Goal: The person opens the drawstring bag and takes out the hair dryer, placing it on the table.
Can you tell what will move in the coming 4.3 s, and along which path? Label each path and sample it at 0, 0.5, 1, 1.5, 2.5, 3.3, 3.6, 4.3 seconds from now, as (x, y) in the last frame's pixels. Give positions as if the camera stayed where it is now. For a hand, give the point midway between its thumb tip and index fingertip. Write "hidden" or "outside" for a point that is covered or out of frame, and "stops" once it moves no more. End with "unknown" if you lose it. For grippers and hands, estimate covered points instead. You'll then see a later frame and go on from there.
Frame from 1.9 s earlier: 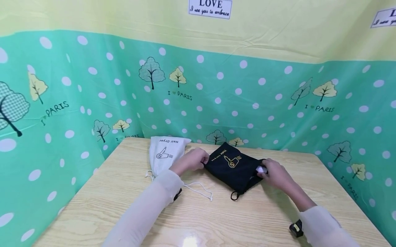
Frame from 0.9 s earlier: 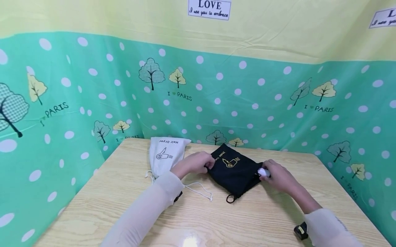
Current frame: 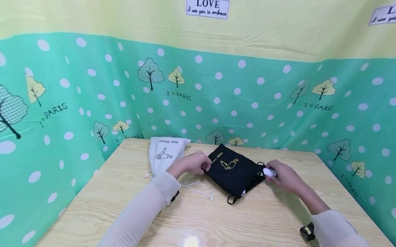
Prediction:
black drawstring bag: (233, 171) (229, 175) (224, 179) (223, 181) (217, 181) stops
white hair dryer with black cord: (267, 172) (265, 171) (262, 172) (260, 173) (254, 174) stops
left hand: (201, 172) (211, 163) (219, 159) (216, 162) (205, 159) (206, 162) (204, 161) (198, 161)
right hand: (266, 175) (263, 174) (259, 175) (257, 176) (261, 177) (260, 175) (259, 175) (267, 175)

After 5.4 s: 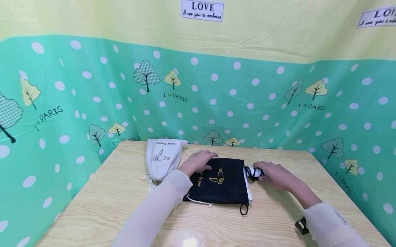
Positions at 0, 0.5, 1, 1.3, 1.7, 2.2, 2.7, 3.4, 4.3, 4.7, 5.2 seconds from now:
black drawstring bag: (217, 180) (217, 181) (216, 180) (213, 180) (211, 180) (212, 181) (212, 177) (206, 176) (202, 176) stops
white hair dryer with black cord: (249, 173) (250, 173) (249, 173) (247, 172) (245, 170) (245, 171) (245, 170) (243, 171) (242, 173) (243, 171) (250, 159)
left hand: (213, 163) (212, 162) (207, 162) (204, 162) (200, 162) (213, 169) (213, 201) (201, 194) (211, 199) stops
right hand: (255, 174) (255, 174) (255, 174) (255, 174) (257, 173) (257, 173) (257, 172) (257, 172) (255, 172) (258, 172) (266, 163)

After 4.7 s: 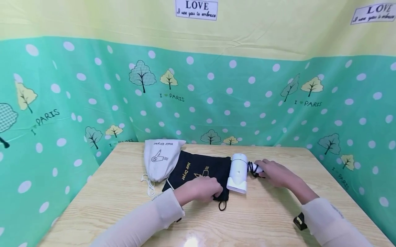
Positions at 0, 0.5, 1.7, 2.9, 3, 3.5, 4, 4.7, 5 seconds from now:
black drawstring bag: (200, 176) (201, 175) (201, 176) (201, 175) (201, 175) (203, 177) (206, 180) (212, 184) (212, 185)
white hair dryer with black cord: (241, 169) (248, 157) (287, 147) (292, 151) (291, 151) (295, 154) stops
left hand: (209, 199) (209, 198) (211, 198) (212, 197) (212, 197) (216, 197) (220, 200) (228, 213) (227, 215)
right hand: (256, 170) (264, 161) (300, 161) (301, 160) (301, 160) (283, 153) (258, 155) (230, 168) (229, 175)

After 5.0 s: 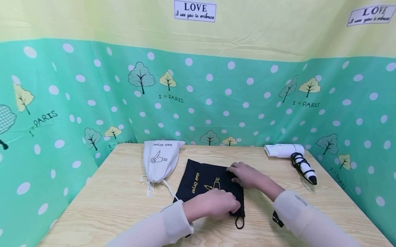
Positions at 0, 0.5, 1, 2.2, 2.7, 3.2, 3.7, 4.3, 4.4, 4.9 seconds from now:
black drawstring bag: (211, 186) (212, 186) (215, 187) (229, 180) (238, 177) (245, 176) (249, 175) (254, 174) stops
left hand: (227, 216) (211, 213) (195, 205) (207, 196) (217, 190) (224, 187) (229, 186) (235, 185) (236, 184) (238, 183)
right hand: (228, 176) (230, 177) (232, 177) (245, 173) (255, 171) (262, 170) (266, 169) (271, 169) stops

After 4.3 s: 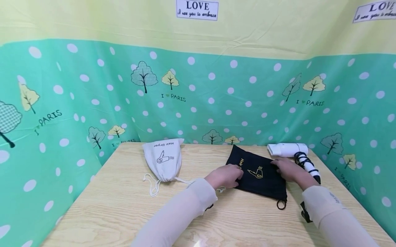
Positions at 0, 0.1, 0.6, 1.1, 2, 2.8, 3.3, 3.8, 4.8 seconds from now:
left hand: (237, 184) (238, 183) (240, 183) (240, 182) (220, 168) (172, 152) (168, 156) (168, 158) (175, 159)

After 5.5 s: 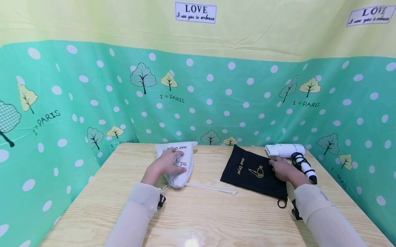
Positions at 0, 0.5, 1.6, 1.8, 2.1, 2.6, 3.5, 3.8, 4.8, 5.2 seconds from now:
white drawstring bag: (177, 163) (181, 165) (191, 168) (193, 169) (196, 171) (199, 173) (205, 177) (204, 176) (205, 179) (207, 182)
left hand: (182, 162) (186, 163) (197, 168) (198, 169) (202, 171) (205, 173) (212, 178) (209, 175) (210, 176) (213, 179)

